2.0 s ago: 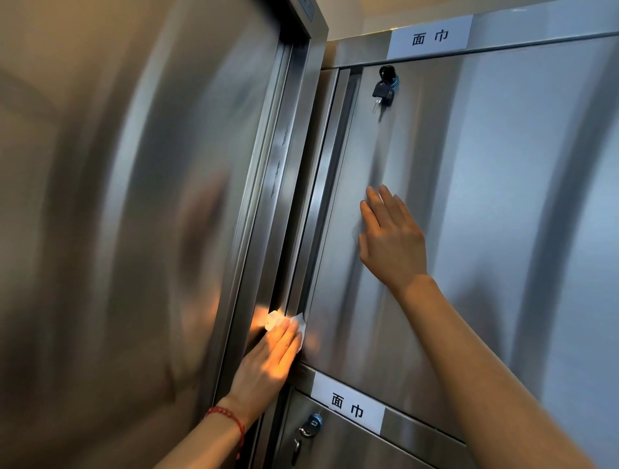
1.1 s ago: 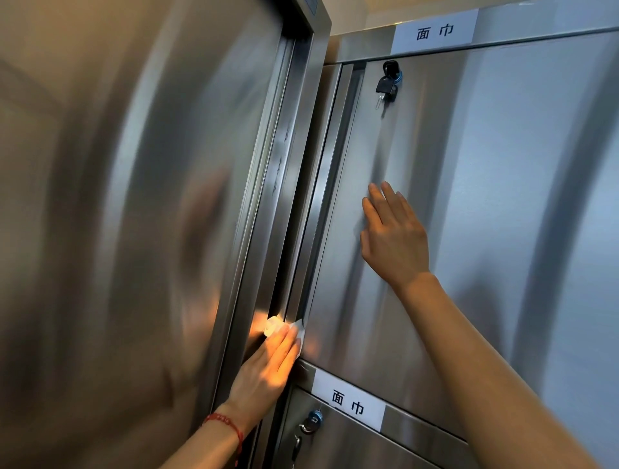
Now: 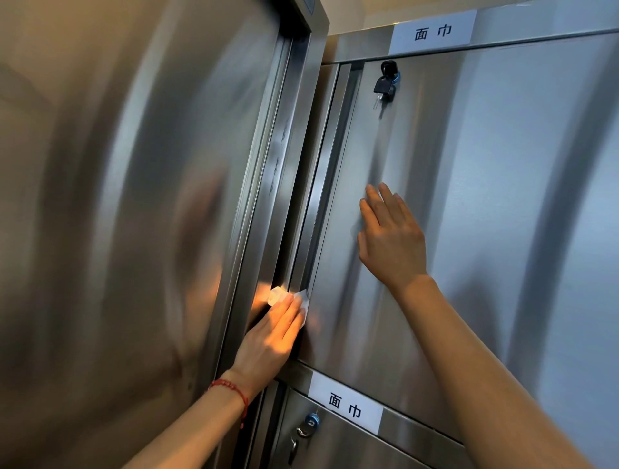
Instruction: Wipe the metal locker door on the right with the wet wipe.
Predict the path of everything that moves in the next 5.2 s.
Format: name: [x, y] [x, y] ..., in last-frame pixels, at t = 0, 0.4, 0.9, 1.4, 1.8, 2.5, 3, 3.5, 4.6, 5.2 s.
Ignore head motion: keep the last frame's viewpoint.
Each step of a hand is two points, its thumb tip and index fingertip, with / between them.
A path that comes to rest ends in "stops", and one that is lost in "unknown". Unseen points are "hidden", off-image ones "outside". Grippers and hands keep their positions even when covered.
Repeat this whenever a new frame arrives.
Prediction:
white wet wipe: [289, 301] [287, 306] [295, 274] [302, 243] [307, 220] [316, 179] [322, 148] [325, 137] [313, 201] [286, 255]
left hand: [288, 319]/[302, 305] [287, 318]/[299, 308] [291, 287]/[305, 275] [302, 256]/[314, 246] [305, 237]/[319, 224] [302, 218]/[322, 192] [322, 169]/[342, 138] [325, 160]/[345, 126] [300, 235]/[324, 207] [278, 288]/[304, 261]
right hand: [367, 230]/[371, 202] [367, 230]/[371, 203] [368, 230]/[370, 202] [366, 231]/[370, 202] [366, 231]/[369, 202] [366, 230]/[370, 202] [365, 231]/[367, 202] [362, 232]/[366, 203] [363, 257]/[361, 229] [334, 305]/[338, 279]

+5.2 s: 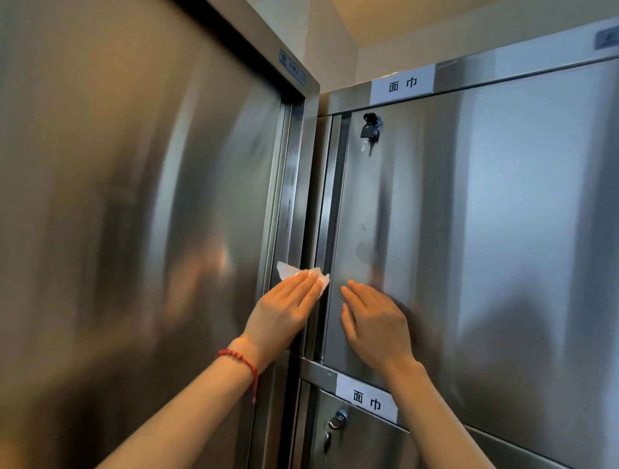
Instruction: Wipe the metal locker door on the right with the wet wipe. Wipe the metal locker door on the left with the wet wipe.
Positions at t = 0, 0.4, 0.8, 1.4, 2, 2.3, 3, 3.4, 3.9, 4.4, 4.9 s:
white wet wipe: [303, 277] [270, 325] [244, 368] outside outside hidden hidden hidden hidden hidden hidden
left hand: [299, 303]/[317, 281] [265, 355]/[288, 330] [232, 433]/[265, 381] outside outside unknown
right hand: [346, 313]/[347, 292] [308, 359]/[315, 338] [294, 401]/[304, 374] outside outside outside unknown

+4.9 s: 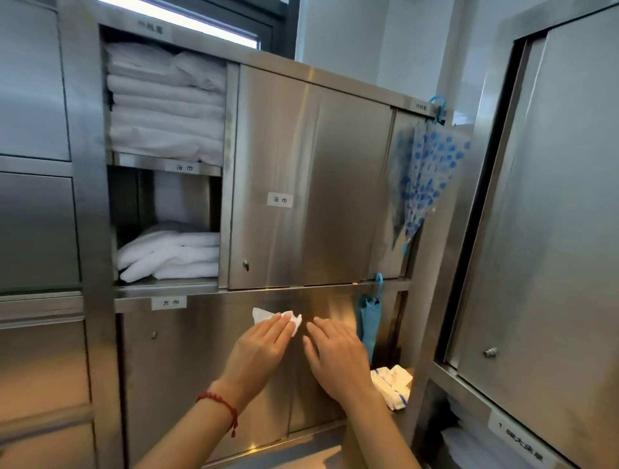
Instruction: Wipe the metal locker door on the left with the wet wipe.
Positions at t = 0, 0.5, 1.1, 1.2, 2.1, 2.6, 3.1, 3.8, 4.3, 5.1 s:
white wet wipe: [277, 318] [191, 308] [107, 296] [84, 299] outside outside outside outside outside outside
left hand: [282, 374]/[292, 333] [188, 350]/[204, 315] [113, 344]/[127, 304] [94, 348]/[107, 308] outside outside outside outside outside outside
right hand: [301, 332]/[299, 310] [220, 332]/[223, 317] [148, 307]/[148, 295] [128, 309]/[127, 296] outside outside outside outside outside outside

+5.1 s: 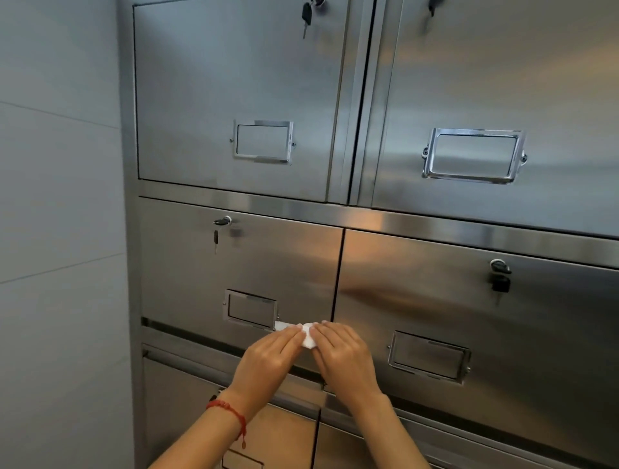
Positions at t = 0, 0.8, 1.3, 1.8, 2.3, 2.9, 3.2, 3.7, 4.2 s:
white wet wipe: [299, 333] [326, 288] [331, 262] [344, 214] [353, 165] [362, 102] [377, 75] [371, 79] [372, 82]
left hand: [299, 371]/[305, 340] [325, 315]/[330, 292] [329, 277]/[328, 260] [328, 225]/[332, 212] [337, 181]/[338, 164] [341, 132]/[340, 112] [339, 118]/[336, 92] [338, 115]/[335, 85] [338, 109]/[335, 85]
right hand: [311, 354]/[311, 333] [333, 311]/[330, 291] [338, 281]/[337, 264] [353, 228]/[351, 214] [364, 175]/[365, 165] [371, 117]/[373, 102] [383, 99]/[388, 77] [374, 105]/[372, 85] [373, 116]/[370, 90]

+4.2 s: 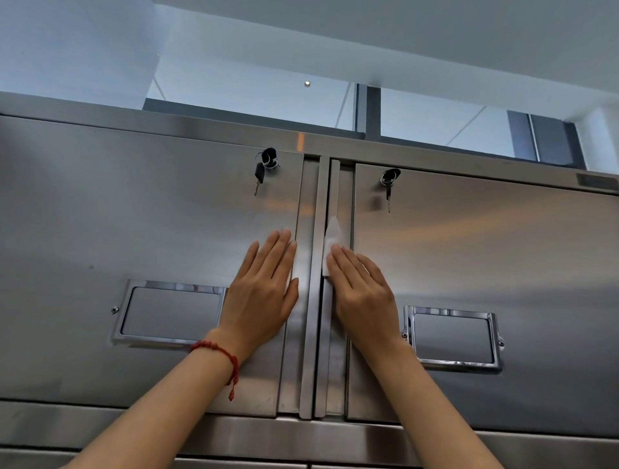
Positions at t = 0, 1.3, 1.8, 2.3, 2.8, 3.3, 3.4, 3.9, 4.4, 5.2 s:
white wet wipe: [333, 247] [334, 244] [334, 234] [334, 232] [335, 233] [335, 222] [335, 218] [336, 220] [335, 223] [337, 212]
right hand: [334, 282]/[332, 256] [333, 280]/[331, 256] [335, 271]/[332, 246] [335, 269]/[332, 244] [335, 271]/[332, 246] [337, 260]/[333, 235] [336, 255]/[332, 231] [337, 257]/[332, 233] [335, 261]/[332, 237] [340, 249]/[333, 225]

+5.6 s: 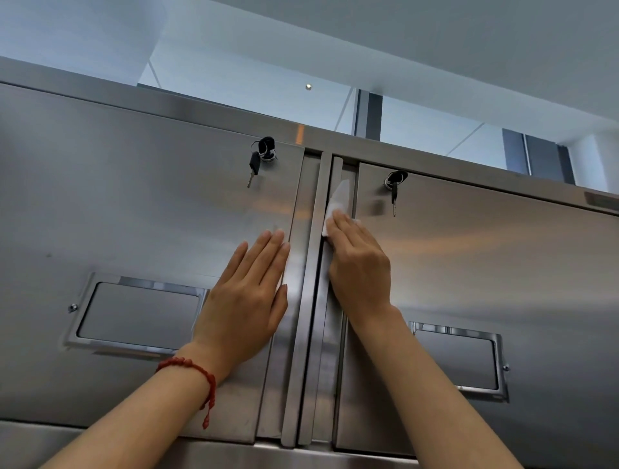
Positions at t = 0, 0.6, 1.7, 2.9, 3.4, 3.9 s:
white wet wipe: [338, 208] [338, 199] [339, 193] [338, 185] [339, 179] [340, 175]
right hand: [337, 248]/[332, 222] [336, 238]/[332, 213] [339, 231]/[334, 205] [342, 220]/[334, 197] [343, 213]/[334, 192] [343, 209]/[334, 187]

